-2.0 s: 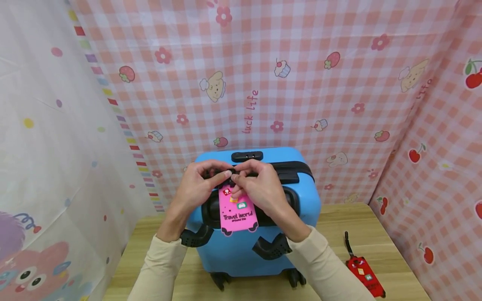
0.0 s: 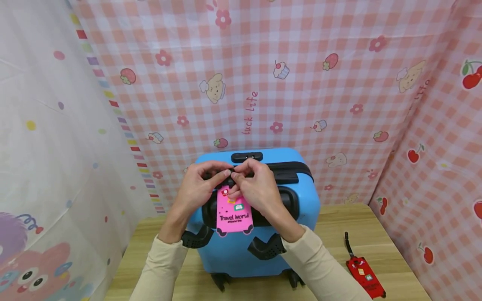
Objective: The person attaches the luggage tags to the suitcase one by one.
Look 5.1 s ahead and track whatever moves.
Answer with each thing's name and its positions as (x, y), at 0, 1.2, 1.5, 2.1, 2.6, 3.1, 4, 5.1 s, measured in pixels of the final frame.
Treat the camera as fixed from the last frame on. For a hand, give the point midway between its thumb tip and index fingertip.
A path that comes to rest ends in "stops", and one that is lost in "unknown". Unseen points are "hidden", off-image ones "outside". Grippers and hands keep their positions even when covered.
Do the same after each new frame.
red luggage tag: (366, 277) (366, 277) (366, 277) (366, 277) (366, 277) (366, 277) (366, 277) (353, 276)
left hand: (231, 169) (221, 176) stops
right hand: (232, 171) (245, 170) (262, 173) (306, 185) (333, 195) (347, 210) (354, 234) (352, 256)

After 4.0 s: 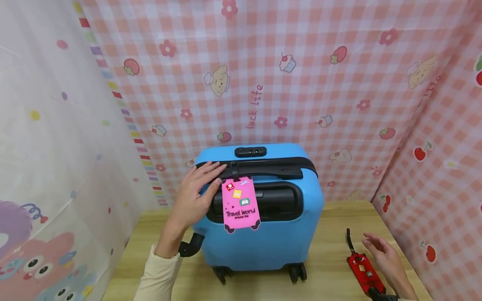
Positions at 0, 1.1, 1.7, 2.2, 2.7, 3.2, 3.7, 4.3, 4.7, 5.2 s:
red luggage tag: (365, 273) (360, 273) (356, 274) (354, 274) (351, 272) (343, 261) hidden hidden (343, 231) (337, 229)
right hand: (356, 231) (353, 252) (353, 250) (348, 250) (345, 249) (339, 236) (338, 220) (348, 199) (347, 189) (334, 189)

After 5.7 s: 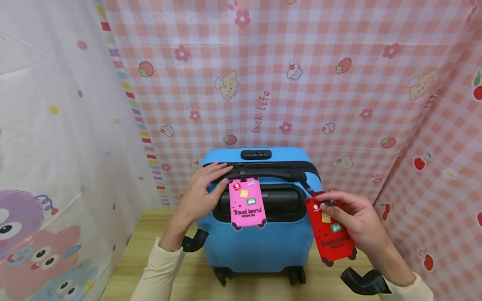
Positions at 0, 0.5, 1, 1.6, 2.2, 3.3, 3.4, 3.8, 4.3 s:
red luggage tag: (330, 229) (319, 240) (312, 236) (299, 226) (289, 219) (282, 210) (281, 210) (277, 213) (279, 207)
left hand: (230, 173) (237, 163) (247, 158) (262, 165) (267, 173) (267, 168) (266, 168) (266, 169) (264, 163)
right hand: (315, 200) (302, 210) (295, 206) (284, 195) (271, 195) (272, 193) (272, 192) (272, 192) (272, 185)

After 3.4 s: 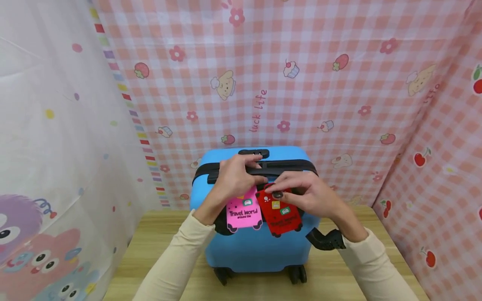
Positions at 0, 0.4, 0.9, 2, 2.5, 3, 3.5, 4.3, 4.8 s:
red luggage tag: (279, 210) (276, 213) (277, 207) (275, 208) (275, 202) (265, 201) (267, 201) stops
left hand: (264, 167) (264, 168) (262, 163) (259, 156) (260, 155) (261, 158) (262, 160) (264, 164) (263, 164)
right hand: (270, 192) (270, 191) (270, 185) (267, 182) (264, 175) (263, 174) (269, 162) stops

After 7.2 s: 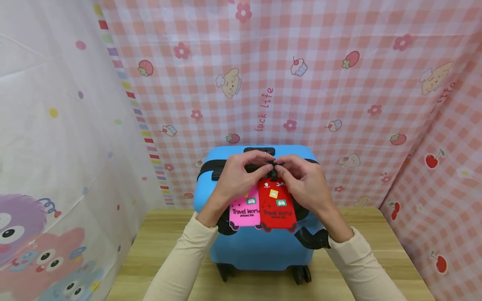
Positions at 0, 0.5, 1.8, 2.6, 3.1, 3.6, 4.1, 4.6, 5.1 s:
right hand: (272, 166) (270, 164) (272, 165) (273, 165) (275, 165) (277, 164) (275, 163) (278, 158) (273, 159)

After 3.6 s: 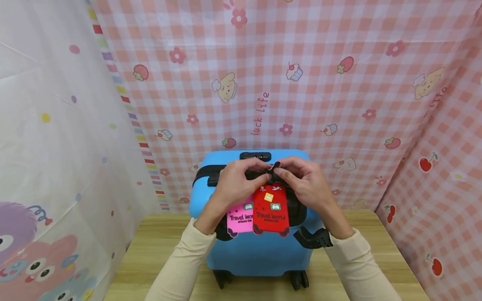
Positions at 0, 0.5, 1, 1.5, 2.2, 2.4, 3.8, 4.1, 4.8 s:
right hand: (273, 169) (271, 168) (274, 163) (270, 164) (269, 169) (268, 171) (271, 172) (270, 173) (271, 178)

